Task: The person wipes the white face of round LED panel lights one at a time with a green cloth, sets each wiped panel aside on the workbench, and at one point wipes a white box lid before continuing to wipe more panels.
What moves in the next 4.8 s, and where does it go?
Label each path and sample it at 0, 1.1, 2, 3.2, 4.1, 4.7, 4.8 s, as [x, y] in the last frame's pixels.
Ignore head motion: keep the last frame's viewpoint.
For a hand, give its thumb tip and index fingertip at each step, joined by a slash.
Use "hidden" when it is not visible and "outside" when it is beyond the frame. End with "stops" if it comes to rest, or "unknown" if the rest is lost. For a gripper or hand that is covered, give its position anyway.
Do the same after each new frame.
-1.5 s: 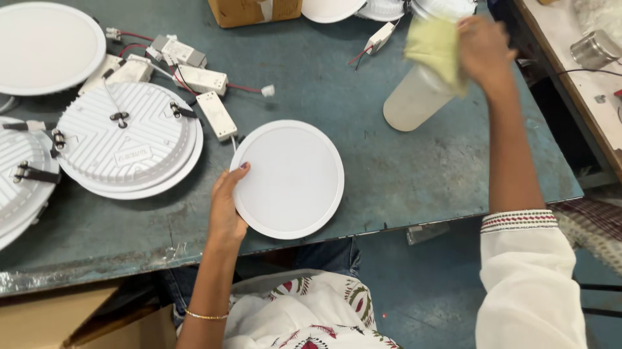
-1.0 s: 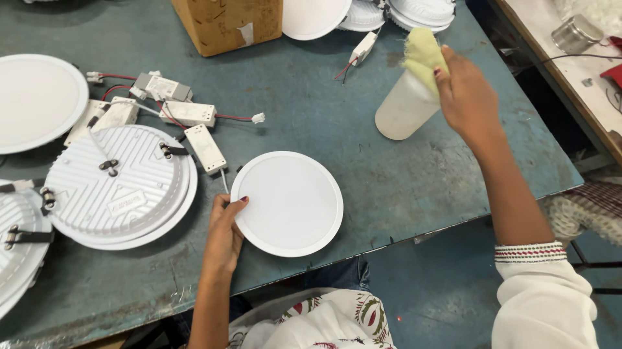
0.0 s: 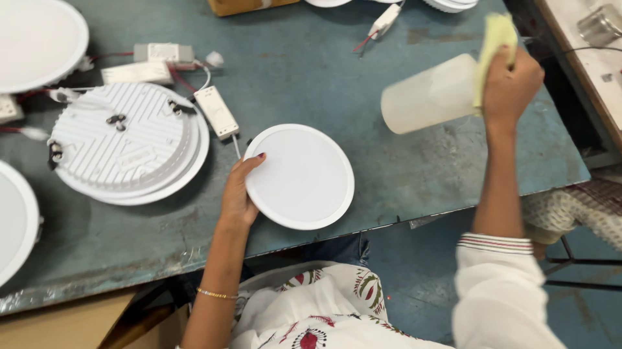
green cloth: [496, 48] [218, 193] [219, 130] [229, 119] [253, 122] [266, 195] [276, 184]
translucent white plastic bottle: [435, 93] [415, 79] stops
round white LED panel with driver: [298, 176] [277, 161] [276, 159] [268, 155] [272, 149] [275, 142] [277, 141]
left hand: [261, 158]/[266, 148] [204, 145]/[232, 138] [211, 146]/[229, 131] [208, 140]/[230, 126] [217, 140]/[232, 133] stops
right hand: [502, 51]/[493, 68] [237, 209]/[219, 183] [232, 150]/[215, 118] [232, 123]/[218, 88] [263, 144]/[262, 109] [274, 209]/[266, 176] [286, 196]/[276, 165]

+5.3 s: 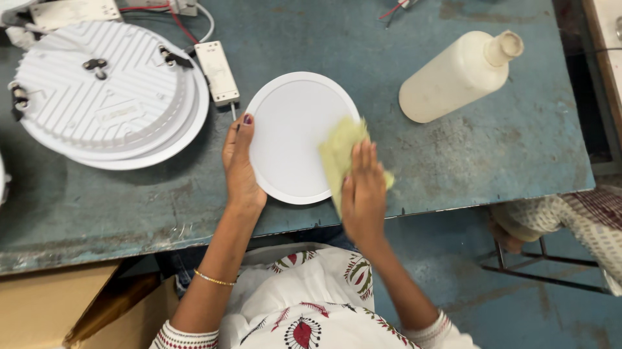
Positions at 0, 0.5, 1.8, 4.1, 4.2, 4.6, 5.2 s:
green cloth: [348, 160] [349, 152] [270, 61] [301, 29] [300, 26] [307, 32] [310, 48]
round white LED panel with driver: [302, 138] [305, 142] [307, 131] hidden outside outside outside
left hand: [247, 122]/[254, 118] [248, 125]/[257, 121] [255, 124]/[255, 98] unknown
right hand: [348, 178]/[357, 145] [351, 168]/[362, 138] [265, 89]/[256, 56] [309, 4]/[285, 5] outside/[282, 2] [312, 11]/[292, 21] [317, 25]/[297, 40]

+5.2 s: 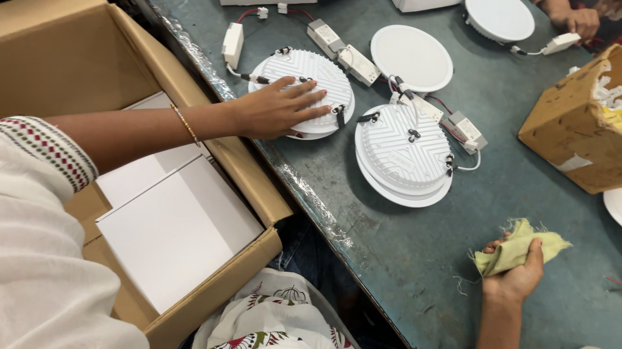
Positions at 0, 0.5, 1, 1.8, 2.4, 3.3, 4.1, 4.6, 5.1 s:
green cloth: [518, 249] [518, 248] [519, 246] [516, 245] [511, 249] [514, 244] [511, 247] [508, 248] [501, 252]
round white LED panel with driver: [303, 87] [301, 88] [302, 87] [301, 56] [294, 30] [256, 43] [280, 40] [297, 38] [297, 38]
round white LED panel with driver: [316, 130] [316, 130] [316, 130] [314, 97] [296, 85] [273, 68] stops
stacked pair of round white LED panels: [404, 153] [404, 153] [404, 153] [404, 153] [404, 153] [404, 153] [404, 153] [404, 152] [373, 139]
left hand: [298, 135]/[329, 107] [296, 139]/[325, 109] [295, 139]/[324, 110] [297, 98]/[332, 72] [338, 99]/[365, 55] [326, 60]/[304, 14] unknown
right hand: [541, 244]/[513, 235] [541, 242]/[512, 234] [542, 241]/[513, 232] [539, 239]/[508, 231] [533, 241]/[509, 231] [533, 236]/[508, 229] [532, 238]/[508, 231] [526, 239]/[505, 229] [519, 242]/[505, 232]

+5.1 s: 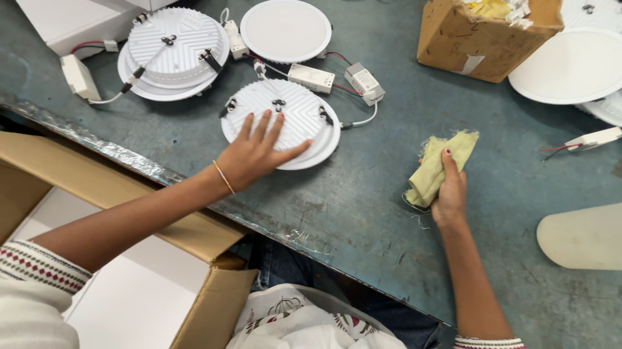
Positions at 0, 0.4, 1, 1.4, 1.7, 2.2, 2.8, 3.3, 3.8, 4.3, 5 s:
green cloth: [439, 168] [441, 169] [452, 183] [446, 197] [441, 190] [444, 187] [444, 178] [223, 344] [235, 324] [253, 284] [474, 266]
stacked pair of round white LED panels: [281, 123] [256, 107] [246, 114] stops
large open cardboard carton: [117, 267] [117, 267] [117, 267] outside [107, 345] outside outside outside [36, 338] [187, 262] [187, 262]
left hand: [276, 149]/[309, 139] [242, 137]/[280, 128] [210, 330]/[177, 285] outside outside/[149, 329] outside outside outside outside [159, 270]/[157, 264] [452, 264]/[442, 224]
right hand: [448, 152]/[436, 149] [451, 156]/[438, 150] [473, 165]/[448, 151] [471, 176]/[442, 166] [465, 174]/[438, 165] [466, 168]/[441, 160] [462, 162]/[440, 154] [209, 335]/[201, 339] [221, 314]/[211, 317] [257, 299]/[247, 300] [498, 238]/[466, 269]

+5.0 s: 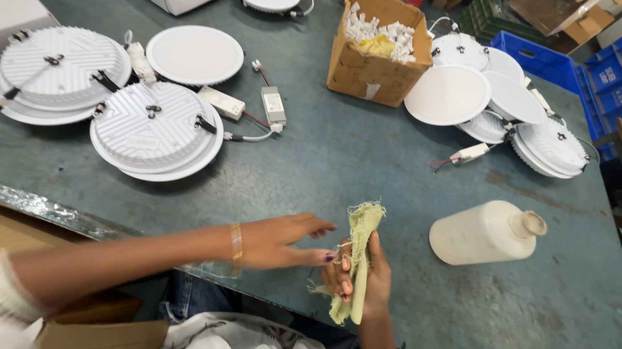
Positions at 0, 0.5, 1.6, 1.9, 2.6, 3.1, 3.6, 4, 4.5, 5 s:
green cloth: [358, 262] [379, 220] [324, 188] [320, 204] [313, 209] [390, 214] [372, 234] [362, 238] [439, 267] [504, 234]
round white LED panel with driver: [272, 4] [272, 4] [272, 4] [272, 4] [272, 4] [272, 4] [286, 62] [294, 58] [295, 185] [304, 252]
left hand: [327, 260]/[332, 227] [383, 216]/[378, 206] [299, 242]/[324, 179] [318, 260]/[346, 200] [280, 189]/[313, 162] [363, 276]/[369, 207] [269, 50]/[245, 50] [285, 32]/[274, 25] [267, 178]/[246, 178] [274, 229]/[261, 231]
right hand: [378, 235]/[349, 266] [428, 240]/[390, 222] [321, 205]/[341, 205] [330, 230]/[350, 215] [327, 222]/[340, 201] [385, 235]/[389, 217] [391, 235]/[395, 233] [380, 237]/[382, 240] [472, 271]/[481, 253] [548, 243]/[549, 232]

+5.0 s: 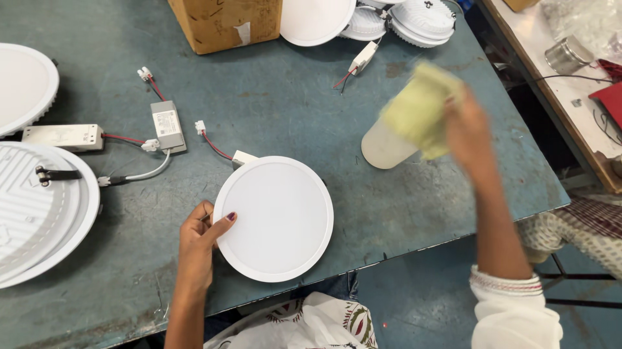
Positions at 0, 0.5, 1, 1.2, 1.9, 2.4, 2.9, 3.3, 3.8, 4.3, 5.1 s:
green cloth: [424, 109] [413, 85] [418, 109] [420, 110] [411, 114] [419, 198] [433, 107] [280, 195] [257, 237] [234, 229] [251, 200]
translucent white plastic bottle: [389, 143] [389, 143] [389, 143] [389, 143] [396, 142] [420, 153] [398, 144] [388, 139] stops
round white LED panel with driver: [273, 219] [267, 220] [267, 222] [266, 223] [269, 222] [267, 224] [268, 220] [260, 217] [257, 212] stops
left hand: [231, 217]/[219, 227] [226, 221]/[214, 230] [223, 222]/[214, 230] [222, 223]/[215, 230] [223, 222]/[214, 229] [222, 223]/[214, 230] [228, 220]/[219, 227] [224, 212]/[218, 214] [208, 193]/[232, 180] [181, 193]/[231, 180] [189, 193]/[234, 172]
right hand: [457, 98]/[455, 89] [437, 110]/[439, 88] [414, 105]/[409, 90] [419, 90]/[412, 89] [421, 99]/[428, 105] [454, 162]/[436, 154] [452, 86]/[455, 84] [301, 191]/[299, 166] [249, 255]/[242, 217] [228, 258]/[210, 224] [249, 212]/[243, 176]

